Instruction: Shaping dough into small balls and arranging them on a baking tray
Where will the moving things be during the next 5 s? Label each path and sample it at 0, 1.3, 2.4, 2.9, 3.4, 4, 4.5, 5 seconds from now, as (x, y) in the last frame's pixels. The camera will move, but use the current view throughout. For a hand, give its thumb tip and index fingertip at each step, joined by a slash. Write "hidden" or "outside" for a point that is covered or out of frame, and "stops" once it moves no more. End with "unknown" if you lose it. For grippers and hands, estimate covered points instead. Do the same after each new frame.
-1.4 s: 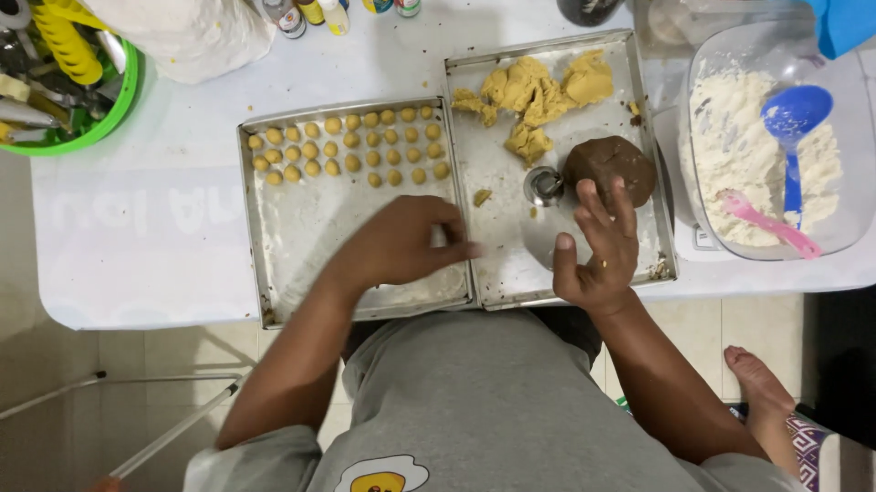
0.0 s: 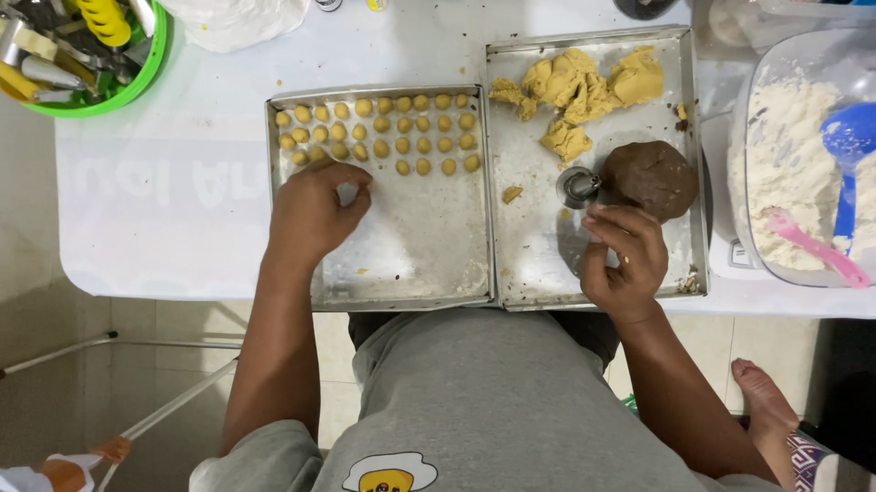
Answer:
small yellow dough ball: (512, 194) (512, 194) (577, 262) (534, 226) (540, 221) hidden hidden hidden
left hand: (365, 195)/(370, 186) (368, 173)/(357, 163) (482, 207)/(489, 196) (530, 231)/(535, 213) (540, 227)/(535, 213) (454, 179)/(534, 158) (401, 188)/(491, 149) (384, 191)/(451, 160)
right hand: (603, 226)/(579, 221) (597, 224)/(576, 214) (580, 269)/(574, 258) (543, 231)/(545, 218) (543, 234)/(553, 210) (473, 285)/(471, 221) (493, 270)/(477, 226) (466, 306)/(448, 252)

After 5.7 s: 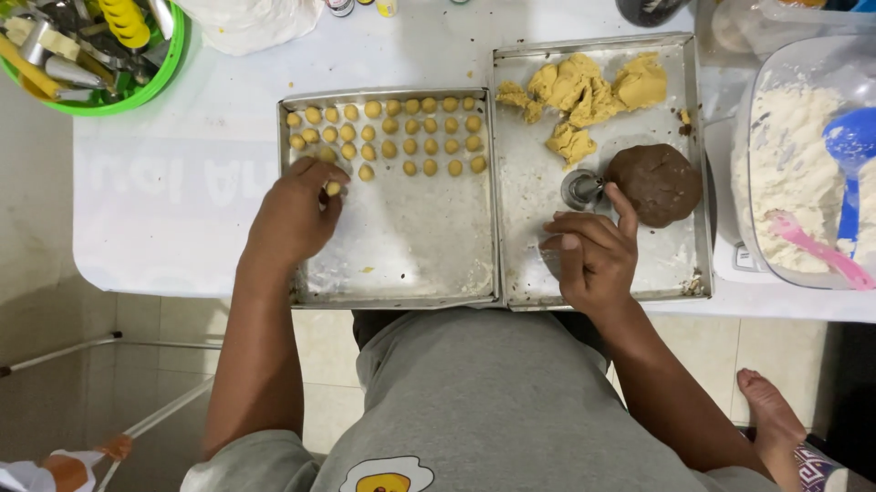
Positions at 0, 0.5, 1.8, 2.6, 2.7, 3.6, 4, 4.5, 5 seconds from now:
small yellow dough ball: (333, 189) (351, 167) (349, 177) stops
small yellow dough ball: hidden hidden hidden hidden hidden hidden hidden (523, 180) (526, 199)
left hand: (336, 200)/(347, 183) (349, 190)/(351, 166) (351, 188)/(348, 176) (316, 184)/(311, 152) (329, 183)/(322, 151) (449, 218)/(460, 192) (449, 217)/(458, 196) (456, 220)/(466, 202) (516, 218)/(510, 193)
right hand: (569, 234)/(544, 253) (572, 236)/(547, 230) (577, 229)/(550, 234) (585, 227)/(563, 223) (597, 222)/(580, 208) (539, 153)/(538, 109) (543, 163)/(542, 131) (535, 194)/(538, 172) (585, 223)/(583, 188)

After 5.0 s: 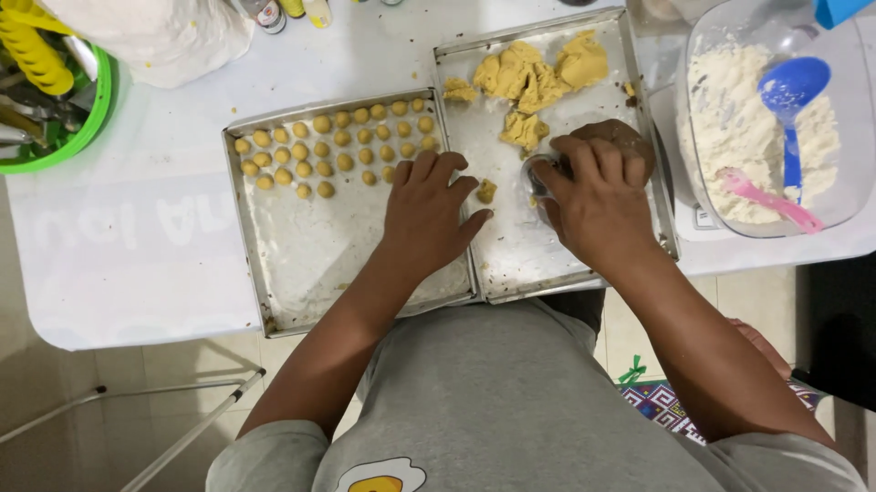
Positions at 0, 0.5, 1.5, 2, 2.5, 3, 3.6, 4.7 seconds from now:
small yellow dough ball: (487, 190) (489, 187) (484, 188) (493, 191) (497, 191) (517, 185) (663, 210) (510, 247)
round metal cutter: (538, 174) (537, 176) (498, 178) (513, 163) (539, 177) (528, 167) stops
left hand: (481, 210)/(471, 186) (478, 200)/(482, 179) (478, 206)/(475, 185) (479, 199)/(476, 180) (488, 200)/(490, 183) (514, 197)/(511, 190) (470, 213)/(468, 195) (498, 252)/(505, 237)
right hand: (550, 204)/(542, 171) (547, 180)/(543, 170) (505, 184)/(505, 172) (533, 161)/(525, 163) (556, 173)/(559, 166) (532, 202)/(531, 172) (662, 223)/(666, 202) (516, 253)/(509, 231)

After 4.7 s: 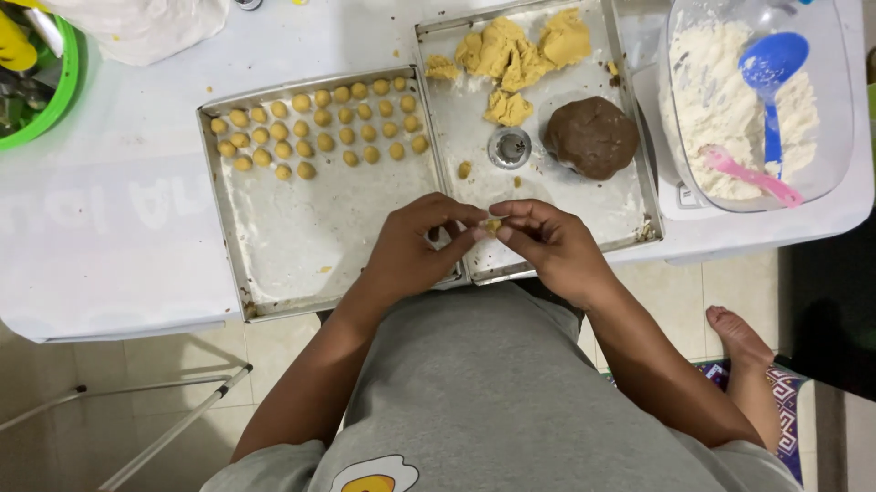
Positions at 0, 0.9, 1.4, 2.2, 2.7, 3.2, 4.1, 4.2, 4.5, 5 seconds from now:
small yellow dough ball: (493, 224) (527, 214) (556, 206) (516, 179) hidden hidden hidden hidden hidden hidden
left hand: (480, 228)/(487, 212) (501, 219)/(509, 208) (468, 212)/(475, 201) (466, 205)/(472, 194) (388, 138)/(460, 111) (353, 153)/(437, 110) (327, 157)/(403, 107) (350, 150)/(426, 104) (335, 157)/(412, 106) (336, 157)/(422, 105)
right hand: (498, 232)/(491, 210) (534, 217)/(530, 199) (566, 203)/(564, 193) (513, 188)/(515, 175) (432, 221)/(419, 207) (419, 241)/(399, 193) (439, 255)/(409, 223) (426, 278)/(392, 247) (423, 269)/(395, 241) (414, 240)/(399, 207)

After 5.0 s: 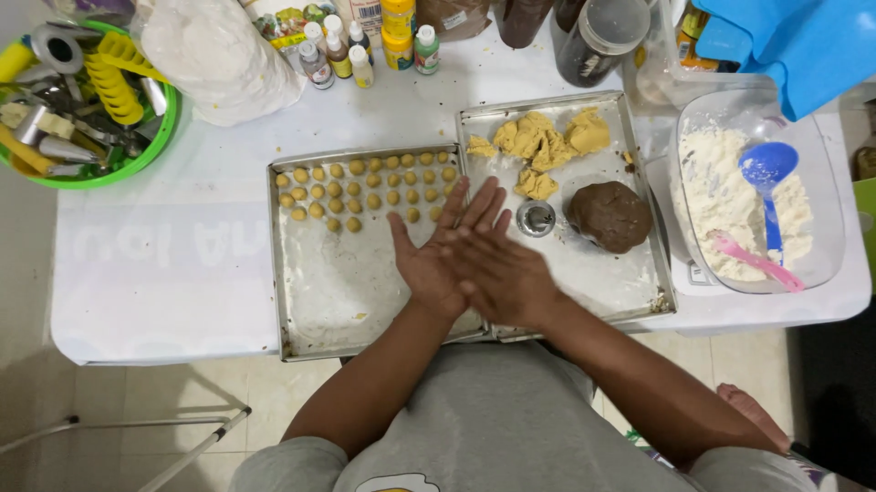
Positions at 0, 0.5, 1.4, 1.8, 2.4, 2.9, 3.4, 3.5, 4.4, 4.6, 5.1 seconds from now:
small yellow dough ball: hidden hidden hidden (430, 249) (460, 251) (458, 254) (449, 264) (446, 263) (457, 266) (454, 271) (451, 272)
left hand: (388, 218)/(466, 180) (386, 215)/(459, 176) (396, 274)/(382, 266) (388, 208)/(425, 220) (383, 212)/(455, 188) (386, 216)/(458, 191) (382, 216)/(454, 188) (380, 219)/(453, 189) (406, 214)/(492, 196) (389, 215)/(471, 188) (384, 215)/(464, 186)
right hand: (453, 296)/(442, 266) (471, 318)/(453, 290) (557, 258)/(528, 265) (508, 271)/(499, 251) (476, 280)/(466, 240) (470, 285)/(459, 245) (462, 306)/(450, 280) (467, 303)/(455, 269) (468, 300)/(456, 260) (474, 311)/(455, 276) (476, 311)/(452, 281)

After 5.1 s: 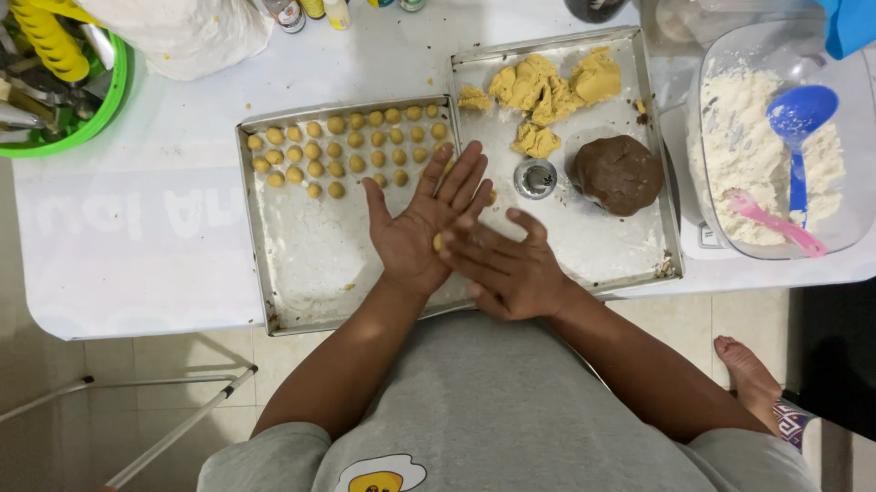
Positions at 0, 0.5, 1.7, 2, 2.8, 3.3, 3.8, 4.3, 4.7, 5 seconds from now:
left hand: (365, 179)/(453, 145) (363, 181)/(452, 143) (377, 183)/(472, 151) (362, 185)/(450, 147) (362, 183)/(441, 150) (364, 185)/(446, 155) (373, 181)/(456, 156) (373, 178)/(452, 156) (371, 178)/(453, 155) (379, 178)/(460, 157)
right hand: (466, 284)/(440, 252) (465, 278)/(448, 231) (463, 266)/(447, 220) (464, 273)/(447, 232) (449, 273)/(440, 255) (454, 273)/(442, 237) (452, 279)/(444, 248) (453, 279)/(439, 255) (447, 283)/(439, 263) (454, 269)/(440, 238)

